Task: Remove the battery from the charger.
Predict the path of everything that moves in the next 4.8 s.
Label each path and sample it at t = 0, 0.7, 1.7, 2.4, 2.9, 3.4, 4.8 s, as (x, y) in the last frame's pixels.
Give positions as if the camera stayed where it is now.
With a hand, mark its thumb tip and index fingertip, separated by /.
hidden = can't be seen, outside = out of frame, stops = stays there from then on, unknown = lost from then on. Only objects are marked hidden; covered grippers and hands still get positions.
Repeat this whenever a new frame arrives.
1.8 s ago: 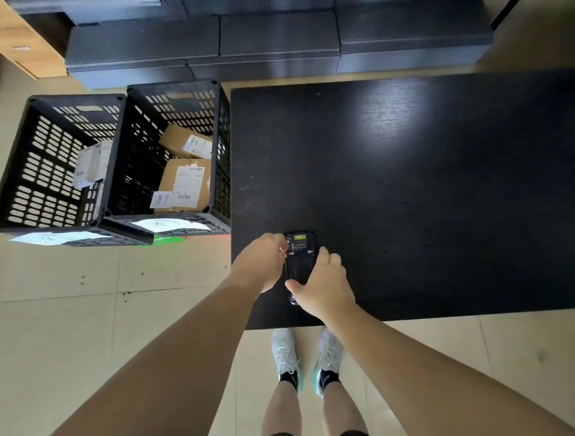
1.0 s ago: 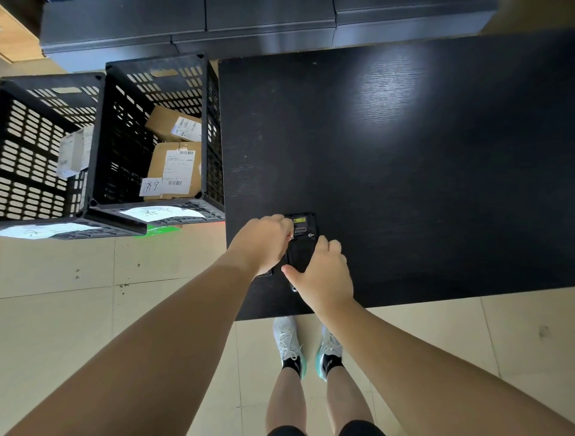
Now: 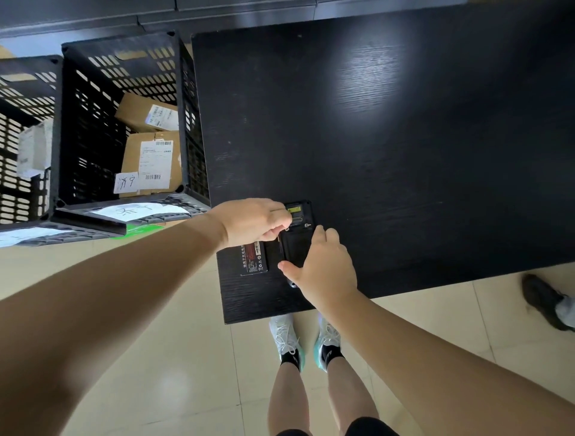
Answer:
left hand: (270, 223)/(272, 228) (276, 221)/(275, 225) (312, 257)/(282, 199) (313, 258)/(285, 198) (314, 259)/(284, 197) (314, 258)/(282, 194) (308, 268)/(288, 233)
right hand: (281, 258)/(323, 218) (280, 259)/(323, 216) (316, 227)/(311, 225) (316, 223)/(320, 224) (312, 214)/(317, 216) (312, 218)/(313, 223) (317, 247)/(304, 222)

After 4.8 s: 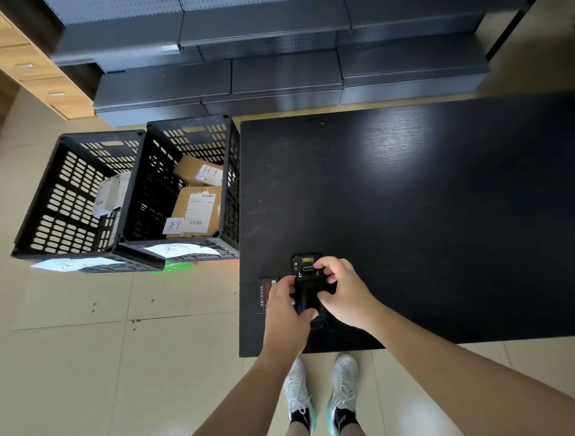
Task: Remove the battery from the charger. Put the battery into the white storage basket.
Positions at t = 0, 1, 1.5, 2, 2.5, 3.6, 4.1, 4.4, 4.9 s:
black battery cover: (309, 295) (376, 286) (373, 289) (374, 290) stops
left hand: (315, 312)/(300, 279) (369, 290)/(363, 276) (362, 292)/(360, 281) (365, 294)/(361, 279) (304, 312)/(298, 291) (304, 315)/(293, 299) (302, 316)/(304, 307) (302, 309)/(298, 300) (305, 305)/(298, 300)
right hand: (324, 294)/(314, 271) (387, 285)/(390, 275) (383, 289)/(386, 279) (384, 286)/(388, 276) (321, 311)/(323, 290) (322, 315)/(327, 297) (331, 307)/(325, 296) (324, 306)/(324, 296) (318, 305)/(321, 299)

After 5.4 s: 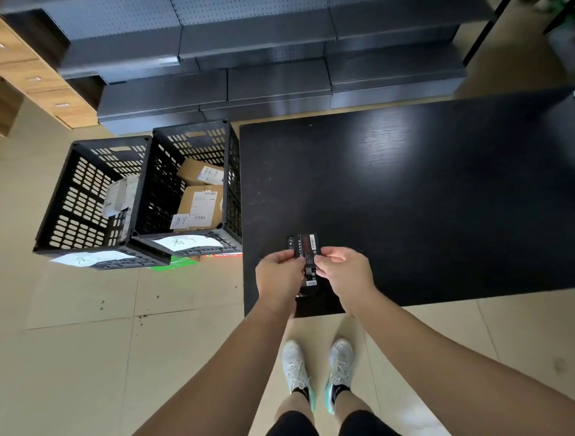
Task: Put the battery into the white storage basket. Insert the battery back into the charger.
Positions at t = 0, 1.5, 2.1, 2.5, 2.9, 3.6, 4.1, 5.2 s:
black battery with red label: (306, 248) outside outside outside outside outside outside hidden
left hand: (304, 260)/(299, 253) outside outside outside outside outside outside outside
right hand: (317, 262)/(319, 255) outside outside outside outside outside outside outside

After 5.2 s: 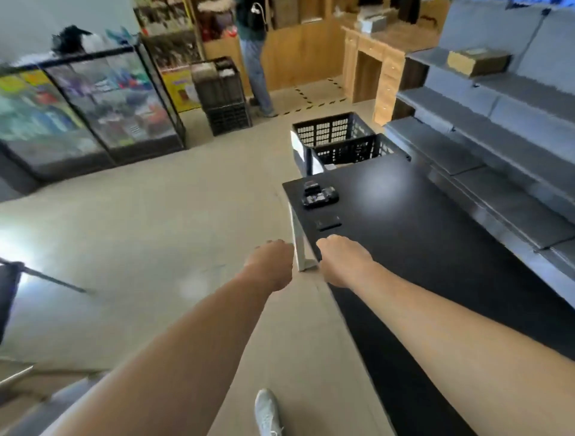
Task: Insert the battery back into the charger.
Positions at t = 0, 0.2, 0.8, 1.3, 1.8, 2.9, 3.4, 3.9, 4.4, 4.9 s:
left hand: (285, 261)/(287, 255) (218, 243)/(220, 238) (199, 168)/(200, 167) (272, 135)/(277, 134) (298, 159)/(302, 163) (304, 172)/(307, 173) (313, 181)/(313, 182) (309, 190)/(310, 191) stops
right hand: (330, 260)/(324, 254) (253, 234)/(249, 230) (221, 161)/(217, 163) (286, 142)/(283, 141) (302, 167)/(307, 170) (306, 176)/(313, 181) (312, 183)/(317, 185) (310, 192)/(312, 189) (311, 194)/(312, 194) (312, 197)/(316, 200)

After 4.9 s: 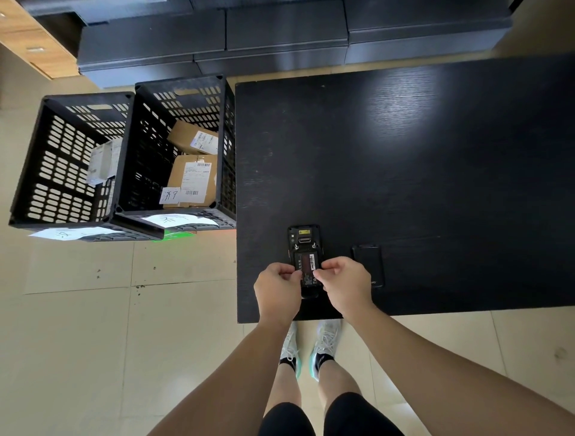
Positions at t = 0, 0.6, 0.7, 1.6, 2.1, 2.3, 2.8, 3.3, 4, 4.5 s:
black battery cover: (368, 265) (368, 265) (368, 265) (368, 265) (367, 264) (366, 263) (368, 263) (349, 254) (305, 270) (306, 271)
left hand: (298, 270)/(293, 270) (301, 280)/(289, 267) (299, 281)/(289, 268) (361, 269)/(353, 264) (357, 267)/(351, 267) (356, 268)/(353, 268) (359, 265)/(351, 262) (338, 257)/(337, 255) (296, 271)/(293, 268) (296, 275)/(294, 271)
right hand: (317, 271)/(323, 266) (314, 284)/(324, 273) (314, 284)/(324, 274) (389, 270)/(392, 261) (383, 268)/(382, 264) (381, 268)/(382, 265) (379, 271)/(379, 261) (363, 262)/(365, 249) (316, 270)/(320, 265) (318, 272)/(321, 268)

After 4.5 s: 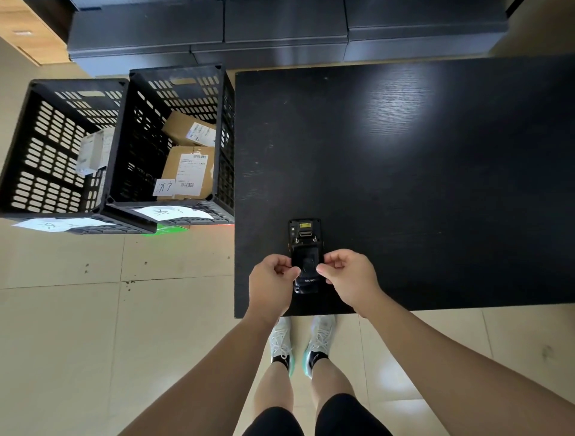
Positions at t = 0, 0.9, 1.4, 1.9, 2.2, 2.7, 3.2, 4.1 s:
left hand: (297, 269)/(294, 265) (294, 269)/(289, 261) (296, 261)/(288, 255) (302, 247)/(288, 241) (299, 248)/(288, 245) (287, 240)/(289, 238) (295, 240)/(293, 241) (286, 243)/(286, 244)
right hand: (319, 267)/(322, 262) (319, 267)/(322, 261) (318, 261)/(325, 255) (313, 247)/(322, 252) (310, 245)/(322, 242) stops

